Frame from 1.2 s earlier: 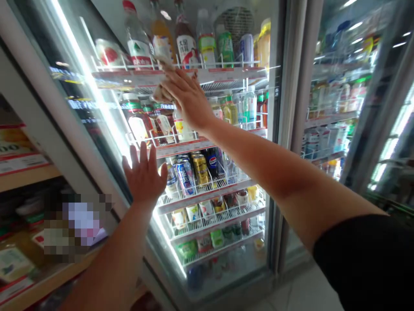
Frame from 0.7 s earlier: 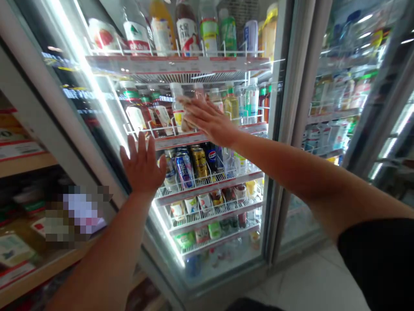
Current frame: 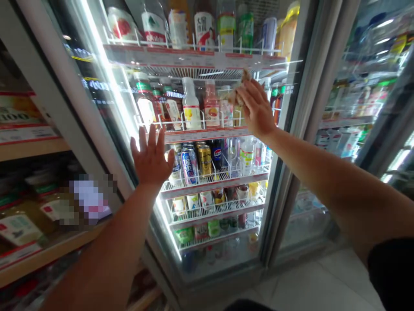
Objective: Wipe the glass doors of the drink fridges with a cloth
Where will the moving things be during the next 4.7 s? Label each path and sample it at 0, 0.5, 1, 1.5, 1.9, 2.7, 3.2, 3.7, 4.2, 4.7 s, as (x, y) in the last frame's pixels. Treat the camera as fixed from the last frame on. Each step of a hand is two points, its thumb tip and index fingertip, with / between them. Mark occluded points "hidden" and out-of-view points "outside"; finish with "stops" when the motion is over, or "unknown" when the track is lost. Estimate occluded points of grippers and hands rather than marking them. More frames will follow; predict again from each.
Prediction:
small beige cloth: (240, 92) (241, 117) (228, 119) (211, 97) (229, 95) (250, 130) (268, 128) (263, 116) (247, 118) (221, 110)
right hand: (241, 109)/(230, 96) (249, 124)/(237, 113) (236, 122)/(223, 113) (217, 111)/(204, 100) (236, 110)/(222, 96) (257, 135)/(248, 124) (271, 141)/(264, 129) (262, 133)/(259, 118) (246, 134)/(240, 115) (228, 122)/(217, 103)

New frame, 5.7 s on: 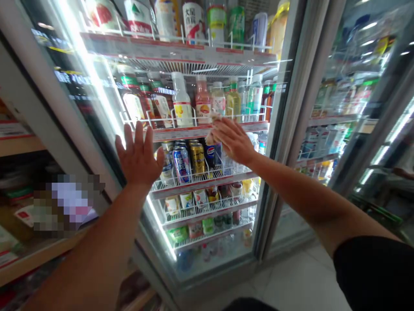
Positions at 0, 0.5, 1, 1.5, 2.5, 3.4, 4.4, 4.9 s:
small beige cloth: (213, 131) (241, 141) (260, 156) (235, 163) (201, 187) (238, 187) (257, 190) (218, 198)
left hand: (164, 149)/(150, 127) (164, 150)/(149, 127) (174, 173)/(161, 155) (178, 188)/(170, 174) stops
right hand: (223, 139)/(209, 126) (244, 153)/(237, 141) (258, 167)/(254, 157) (236, 176)/(233, 165) (207, 195)/(198, 189) (243, 192)/(236, 187) (258, 190)/(256, 183) (223, 197)/(216, 192)

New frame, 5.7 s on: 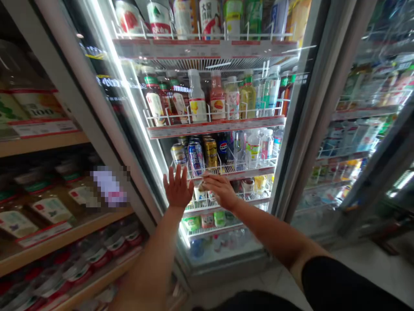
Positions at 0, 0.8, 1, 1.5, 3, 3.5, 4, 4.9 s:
small beige cloth: (203, 183) (214, 178) (210, 183) (173, 188) (193, 164) (225, 159) (236, 158) (198, 168)
left hand: (192, 180)/(185, 167) (219, 193)/(222, 182) (211, 198)/(218, 187) (184, 197)/(177, 185) (204, 179)/(201, 167) (223, 173)/(231, 159) (230, 168)/(243, 155) (197, 180)/(201, 167)
right hand: (210, 186)/(201, 184) (220, 185)/(215, 175) (221, 187)/(218, 174) (223, 183)/(218, 174) (243, 176)/(244, 164) stops

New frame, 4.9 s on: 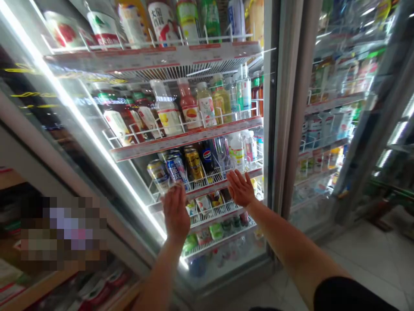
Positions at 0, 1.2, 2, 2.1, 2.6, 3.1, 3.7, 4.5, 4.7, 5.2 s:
small beige cloth: (176, 187) (138, 205) (215, 202) (213, 195) (201, 204) (151, 214) (124, 199) (129, 145) (193, 169) (192, 135)
left hand: (178, 201)/(179, 187) (161, 213)/(150, 201) (211, 214)/(220, 200) (212, 210)/(220, 197) (196, 219)/(207, 207) (165, 226)/(161, 213) (150, 209)/(136, 196) (158, 172)/(150, 152) (183, 182)/(192, 166) (188, 154)/(200, 138)

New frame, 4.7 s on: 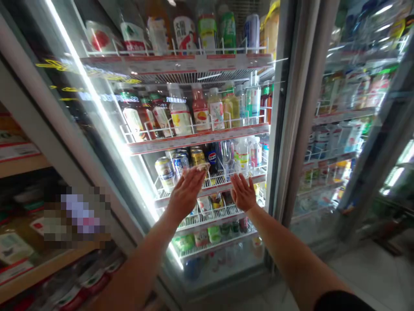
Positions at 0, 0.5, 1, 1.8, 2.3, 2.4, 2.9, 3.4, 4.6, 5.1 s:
small beige cloth: (200, 168) (202, 136) (205, 118) (158, 138) (127, 155) (142, 170) (175, 208) (190, 219) (220, 205) (217, 181)
left hand: (188, 179)/(199, 165) (197, 153)/(209, 139) (200, 142)/(210, 131) (162, 163)/(171, 150) (148, 178)/(152, 162) (152, 186)/(158, 171) (163, 214)/(174, 202) (179, 228)/(194, 218) (216, 220)/(226, 212) (208, 189)/(221, 177)

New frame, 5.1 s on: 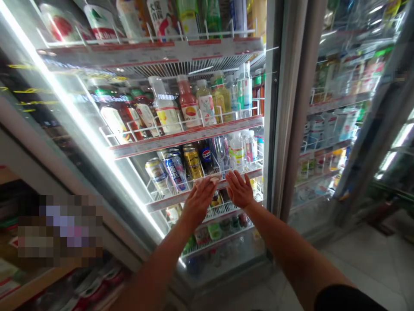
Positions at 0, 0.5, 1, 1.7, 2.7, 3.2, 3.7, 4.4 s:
small beige cloth: (211, 181) (205, 163) (149, 153) (165, 196) (183, 228) (199, 217) (196, 189) (195, 154)
left hand: (202, 190)/(215, 176) (199, 177)/(212, 165) (159, 176)/(165, 161) (163, 208)/(166, 195) (176, 239)/(190, 226) (192, 229)/(206, 219) (193, 204)/(205, 192) (190, 168)/(200, 154)

